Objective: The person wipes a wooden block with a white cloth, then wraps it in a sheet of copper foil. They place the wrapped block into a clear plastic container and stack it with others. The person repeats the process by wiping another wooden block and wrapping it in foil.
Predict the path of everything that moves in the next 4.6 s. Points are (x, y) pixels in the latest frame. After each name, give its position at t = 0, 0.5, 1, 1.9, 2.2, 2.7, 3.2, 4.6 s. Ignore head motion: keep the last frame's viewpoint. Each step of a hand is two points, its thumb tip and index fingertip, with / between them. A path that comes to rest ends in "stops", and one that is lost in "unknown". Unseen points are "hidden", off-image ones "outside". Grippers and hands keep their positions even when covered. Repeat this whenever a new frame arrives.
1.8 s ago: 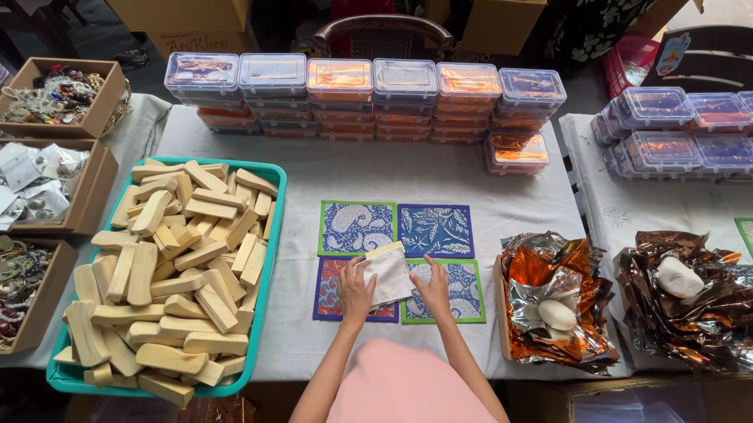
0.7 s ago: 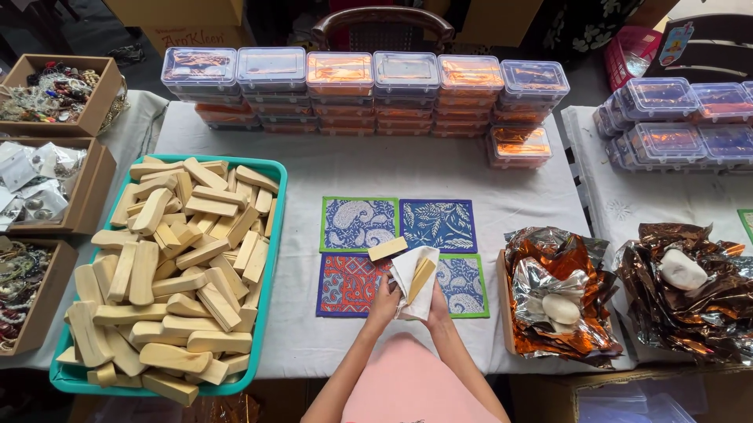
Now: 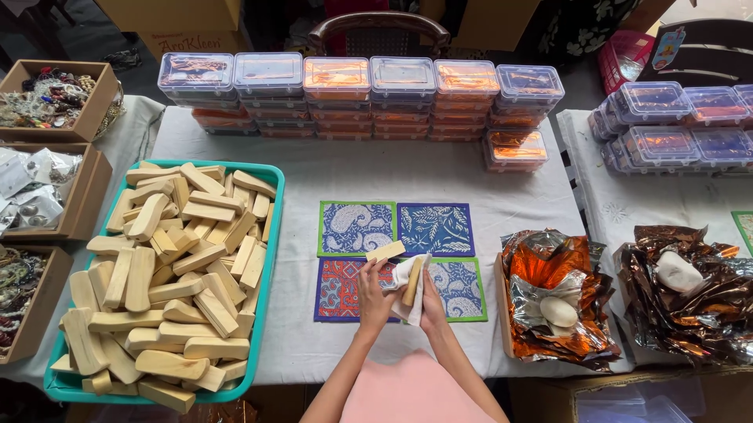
white cloth: (408, 289) (418, 284) (405, 292) (421, 270) (401, 280) (427, 277) (420, 274) (411, 284)
pale wooden block: (413, 282) (424, 278) (390, 271) (427, 284) (405, 261) (430, 298) (424, 287) (420, 280)
left hand: (405, 287)/(383, 259) (423, 305)/(405, 270) (394, 275)/(387, 257) (419, 306)/(412, 289) (406, 292)/(372, 256) (424, 310)/(421, 299) (421, 309)/(404, 277) (423, 303)/(399, 268)
right hand: (428, 271)/(415, 263) (435, 266)/(422, 260) (405, 276)/(399, 273) (439, 264)/(420, 259) (410, 267)/(402, 261) (447, 270)/(436, 267) (444, 267)/(428, 261) (431, 271)/(414, 266)

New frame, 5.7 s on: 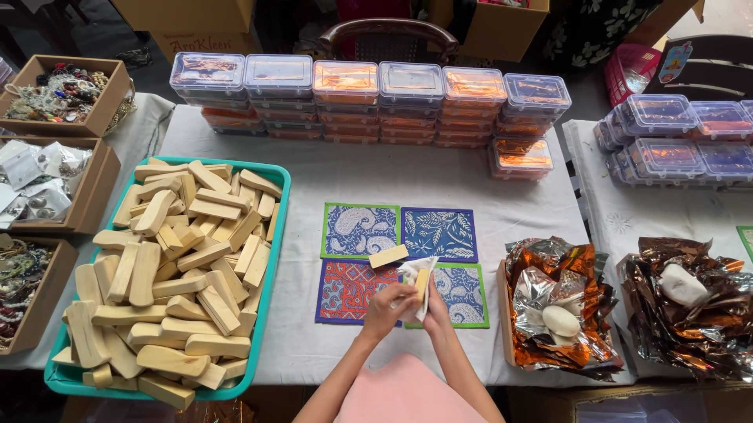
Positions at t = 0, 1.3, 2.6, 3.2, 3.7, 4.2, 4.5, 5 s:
white cloth: (416, 282) (424, 284) (434, 295) (445, 286) (428, 282) (409, 296) (417, 295) (428, 286)
pale wooden block: (421, 287) (426, 293) (420, 284) (413, 252) stops
pale wooden block: (388, 255) (388, 255) (388, 255) (381, 247) (431, 286) (409, 269) (413, 286) (429, 301)
left hand: (416, 301)/(414, 289) (425, 317)/(408, 285) (389, 282)/(379, 264) (377, 261)/(375, 248) (429, 306)/(420, 282) (417, 285)/(387, 245) (409, 273)/(411, 267) (432, 315)/(417, 277)
right hand: (434, 275)/(418, 270) (445, 279)/(425, 277) (442, 276)/(436, 276) (473, 274)/(457, 265) (443, 271)/(435, 264) (420, 272)/(410, 270) (424, 274)/(416, 273) (446, 274)/(421, 273)

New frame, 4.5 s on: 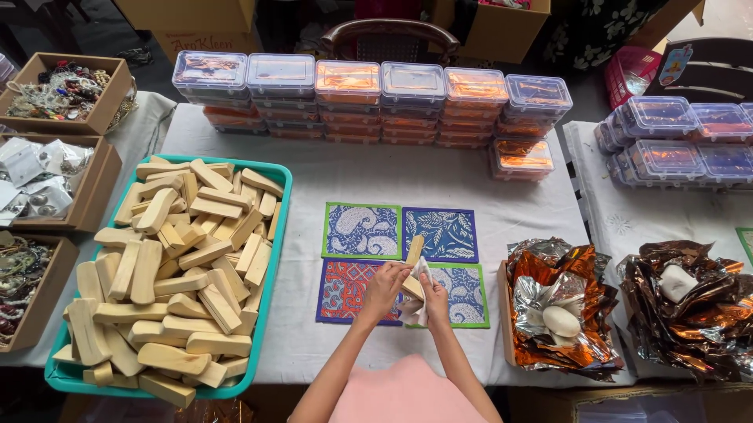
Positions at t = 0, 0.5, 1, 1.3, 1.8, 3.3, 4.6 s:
white cloth: (416, 295) (427, 286) (410, 288) (418, 291) (427, 290) (413, 298) (391, 286)
pale wooden block: (413, 286) (429, 301) (417, 275) (426, 276) (425, 297) (408, 290) (403, 257)
left hand: (409, 273)/(411, 267) (431, 315)/(416, 277) (416, 299)/(380, 263) (398, 282)/(387, 266) (412, 292)/(410, 288) (404, 288)/(393, 279) (396, 304)/(377, 274)
right hand: (423, 274)/(415, 273) (445, 274)/(420, 273) (419, 274)/(414, 267) (435, 275)/(426, 274) (446, 274)/(435, 276) (421, 279)/(413, 286) (413, 285)/(400, 279)

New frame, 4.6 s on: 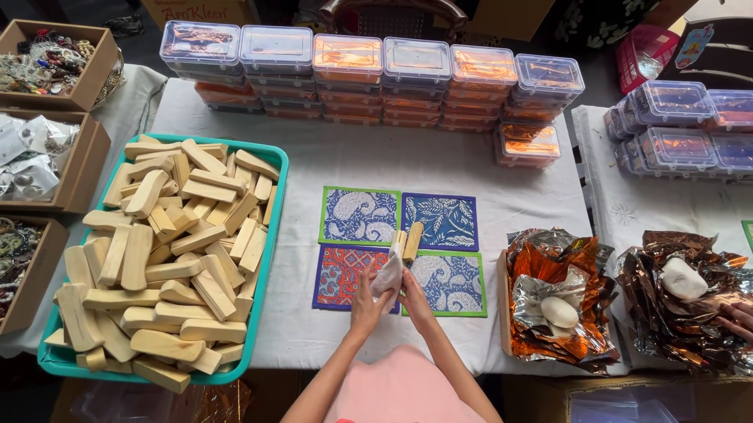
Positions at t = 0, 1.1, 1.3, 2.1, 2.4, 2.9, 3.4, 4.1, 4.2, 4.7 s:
white cloth: (387, 273) (290, 254) stops
pale wooden block: (413, 241) (413, 241) (410, 240) (411, 268) (404, 266) (401, 258) (405, 254) (399, 262) stops
pale wooden block: (399, 243) (395, 250) (394, 250) (379, 267) (391, 260) (392, 258) (402, 249) (398, 257) stops
left hand: (392, 291)/(372, 260) (404, 284)/(409, 259) (402, 283)/(408, 259) (378, 281)/(370, 269) (391, 273)/(385, 261) (396, 274)/(391, 262) (399, 269)/(395, 246) (386, 271)/(384, 253) stops
right hand: (409, 272)/(396, 265) (413, 263)/(421, 250) (410, 248)/(419, 234) (410, 277)/(423, 248) (405, 272)/(410, 256) (405, 269)/(412, 251) (413, 268)/(426, 248) (411, 269)/(405, 249) stops

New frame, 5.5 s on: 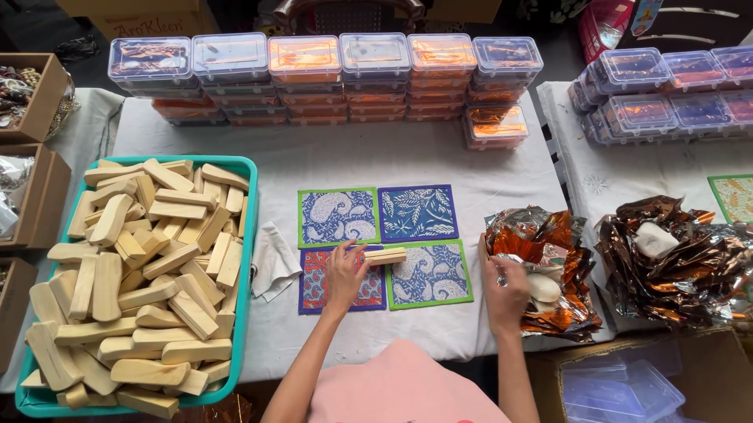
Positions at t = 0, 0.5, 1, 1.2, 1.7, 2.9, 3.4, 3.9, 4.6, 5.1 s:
copper and silver foil sheet: (535, 261) (536, 256) (537, 257) (539, 261) (538, 253) (370, 241) (370, 237) (367, 230) (363, 252) (371, 261)
left hand: (372, 262)/(363, 244) (503, 268)/(509, 257) (515, 264)/(519, 259) (515, 261)/(514, 256) (528, 250)/(530, 244) (410, 295)/(427, 280) (414, 298)/(389, 258) (367, 259)/(376, 259) (381, 264)/(386, 261) (375, 277)/(382, 273)
right hand: (489, 264)/(494, 261) (527, 289)/(549, 272) (531, 293)/(550, 270) (531, 293)/(552, 272) (539, 290)/(565, 275) (413, 268)/(411, 257) (419, 262)/(419, 259) (391, 280)/(386, 274) (436, 254)/(404, 246) (415, 256)/(381, 272)

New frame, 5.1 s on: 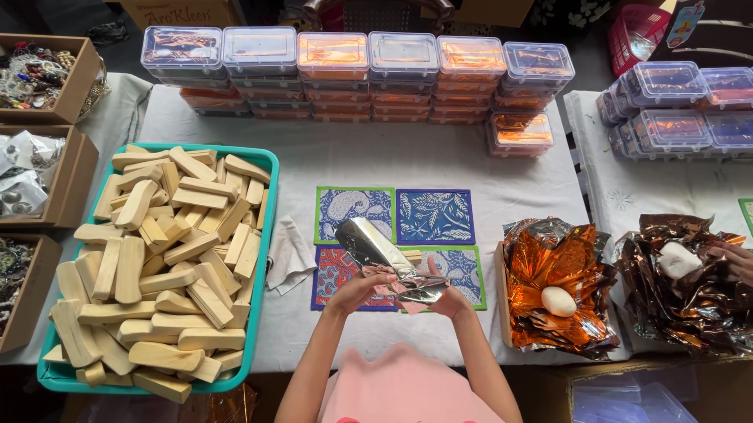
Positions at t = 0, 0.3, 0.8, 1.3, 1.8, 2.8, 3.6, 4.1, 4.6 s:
pale wooden block: (411, 260) (411, 260) (411, 260) (392, 260) (421, 251) (430, 247) (383, 252) (394, 255) (406, 256)
pale wooden block: (409, 254) (409, 254) (409, 254) (392, 255) (414, 252) (422, 248) (377, 256) (389, 258) (404, 261)
copper and silver foil sheet: (388, 261) (393, 264) (365, 256) (356, 254) (370, 246) (391, 238) (370, 226) (375, 224) (388, 232)
left hand: (391, 277)/(398, 273) (386, 262)/(390, 254) (357, 255)/(364, 245) (364, 263)/(358, 251) (359, 260)/(361, 263) (379, 248)/(365, 229) (404, 274)/(397, 252) (403, 278)/(394, 258) (408, 288)/(389, 255)
right hand: (432, 258)/(396, 272) (426, 259)/(419, 243) (438, 246)/(425, 240) (401, 268)/(396, 248) (417, 251)/(418, 244) (423, 250)/(426, 241) (384, 270)/(387, 248) (395, 269)/(397, 249) (413, 268)/(415, 250)

